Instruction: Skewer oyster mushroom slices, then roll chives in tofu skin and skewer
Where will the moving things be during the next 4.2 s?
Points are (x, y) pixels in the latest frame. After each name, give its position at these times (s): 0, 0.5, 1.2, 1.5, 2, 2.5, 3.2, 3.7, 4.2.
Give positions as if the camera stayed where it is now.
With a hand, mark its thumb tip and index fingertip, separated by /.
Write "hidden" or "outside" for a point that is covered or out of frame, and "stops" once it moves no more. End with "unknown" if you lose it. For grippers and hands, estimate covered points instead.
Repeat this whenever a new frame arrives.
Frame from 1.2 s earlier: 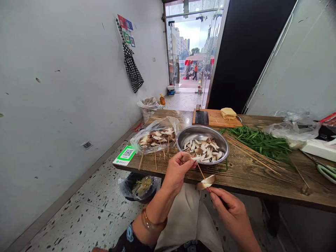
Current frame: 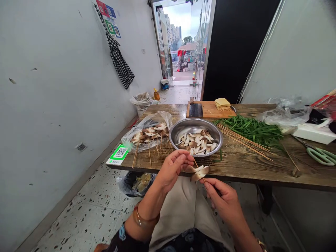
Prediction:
bamboo skewer with mushroom slices: (201, 174) (222, 172) (228, 171) (224, 172) (212, 174) (207, 176) stops
oyster mushroom slice: (197, 169) (220, 168) (225, 167) (221, 168) (208, 170) (203, 172) (204, 174) hidden hidden
oyster mushroom slice: hidden hidden hidden (196, 135) (207, 148) (198, 150) (200, 154) (208, 171) (209, 171)
left hand: (187, 156)/(191, 155) (202, 139)/(206, 139) (198, 141)/(199, 144) (196, 136)/(195, 138) (205, 145)/(200, 147) (199, 156)/(195, 156) (196, 159)/(195, 160) (205, 170)/(203, 172) (209, 167)/(209, 169)
right hand: (205, 184)/(199, 184) (227, 183)/(219, 180) (233, 182)/(224, 180) (229, 183)/(220, 182) (217, 185)/(210, 184) (212, 188)/(205, 185) (212, 190)/(206, 187) (212, 188)/(206, 186) (211, 187)/(205, 185)

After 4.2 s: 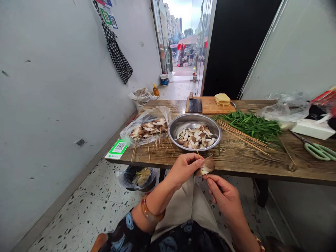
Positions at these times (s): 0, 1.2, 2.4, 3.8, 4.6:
bamboo skewer with mushroom slices: (205, 169) (222, 163) (200, 169) (197, 167) (198, 165)
oyster mushroom slice: (206, 165) (223, 159) hidden hidden hidden
left hand: (206, 161)/(206, 163) (190, 141)/(193, 144) (194, 153)/(193, 149) (190, 150)/(186, 149) (190, 157)/(191, 152)
right hand: (207, 180)/(202, 178) (226, 177)/(219, 171) (207, 182)/(200, 180) (202, 180)/(196, 179) (203, 178)/(197, 175)

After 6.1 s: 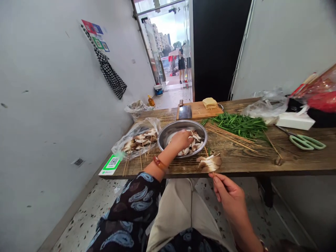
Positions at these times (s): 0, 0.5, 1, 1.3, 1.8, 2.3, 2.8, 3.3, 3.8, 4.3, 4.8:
bamboo skewer with mushroom slices: (211, 165) (217, 165) (220, 166) (212, 168) (207, 171) (196, 176) (191, 176) (195, 173) (196, 172) (206, 167) (210, 167)
oyster mushroom slice: hidden hidden hidden (199, 137) (201, 149) (187, 154) (182, 156) (191, 164) (193, 163) (206, 159) hidden
left hand: (192, 139)/(191, 139) (193, 141)/(193, 139) (196, 135)/(196, 133) (203, 134)/(198, 132) (204, 154)/(203, 145) (185, 158)/(183, 156) (179, 161)/(178, 160) (187, 168)/(188, 167) (191, 163)/(192, 164) (188, 151)/(191, 153) (191, 145)/(190, 142)
right hand: (214, 178)/(210, 174) (222, 178)/(215, 176) (225, 180)/(217, 177) (220, 182)/(213, 180) (214, 184)/(207, 181) (203, 190)/(197, 186) (197, 190)/(193, 188) (199, 187)/(196, 184) (201, 186)/(197, 184) (210, 182)/(206, 178) (215, 180)/(210, 178)

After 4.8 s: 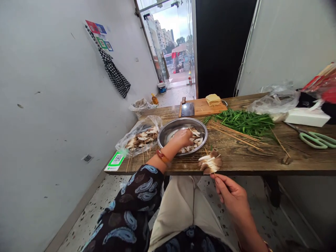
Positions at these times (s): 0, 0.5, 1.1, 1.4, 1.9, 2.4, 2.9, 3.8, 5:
bamboo skewer with mushroom slices: (211, 165) (214, 164) (213, 166) (208, 167) (204, 168) (207, 164) (208, 163) (195, 170) (186, 175)
oyster mushroom slice: hidden hidden hidden hidden hidden hidden hidden (174, 142) (174, 160)
left hand: (192, 142)/(191, 139) (189, 141)/(191, 141) (192, 133)/(190, 133) (186, 136)/(186, 132) (181, 135)/(184, 135) (174, 133)/(178, 133) (180, 137)/(182, 136) (177, 143)/(175, 141) (173, 162)/(171, 159)
right hand: (215, 178)/(210, 176) (220, 179)/(213, 176) (218, 181)/(212, 178) (214, 182)/(208, 179) (208, 182)/(204, 179) (212, 178)/(207, 177) (213, 176)/(209, 174) (200, 184)/(196, 182) (191, 189)/(188, 187)

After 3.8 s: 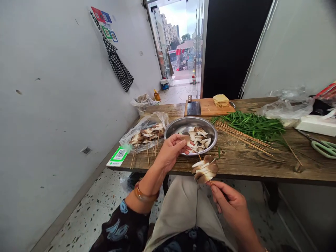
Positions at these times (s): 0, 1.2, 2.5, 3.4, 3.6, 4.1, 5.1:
bamboo skewer with mushroom slices: (205, 172) (196, 176) (192, 176) (221, 158) (224, 146) (222, 142) (203, 162)
oyster mushroom slice: (186, 141) (186, 161) (187, 167) hidden hidden hidden hidden
left hand: (190, 142)/(187, 140) (187, 163)/(183, 159) (187, 165)/(187, 170) (187, 140)/(190, 141) (193, 134)/(194, 136) (200, 133)/(199, 132) (193, 134)/(193, 140)
right hand: (212, 187)/(206, 184) (202, 192)/(198, 190) (198, 194)/(193, 191) (222, 171)/(218, 170) (225, 158)/(221, 159) (225, 151)/(219, 152) (209, 173)/(204, 175)

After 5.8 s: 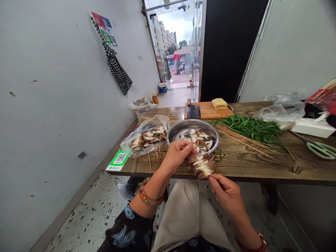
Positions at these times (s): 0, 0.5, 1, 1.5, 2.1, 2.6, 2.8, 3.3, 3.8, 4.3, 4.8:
bamboo skewer with mushroom slices: (204, 167) (203, 167) (207, 163) (209, 164) (231, 153) (228, 152) (228, 153) (226, 155) (231, 154) (228, 154) (228, 154)
oyster mushroom slice: (197, 148) (200, 148) (205, 151) (208, 153) hidden hidden hidden hidden hidden hidden hidden
left hand: (195, 145)/(196, 149) (196, 149)/(195, 155) (198, 144)/(203, 153) (207, 153)/(203, 160) (193, 137)/(194, 139) (199, 143)/(199, 142) (196, 141)/(197, 141) (199, 138)/(198, 136) (183, 137)/(187, 134) (183, 136)/(184, 135) (183, 139)/(184, 138)
right hand: (209, 178)/(205, 179) (209, 179)/(204, 180) (213, 177)/(207, 178) (213, 177)/(209, 179) (233, 166)/(229, 167) (231, 164)/(225, 164) (231, 165)/(226, 165) (230, 168)/(224, 168) (234, 167)/(229, 166) (231, 166)/(226, 166) (232, 166)/(226, 165)

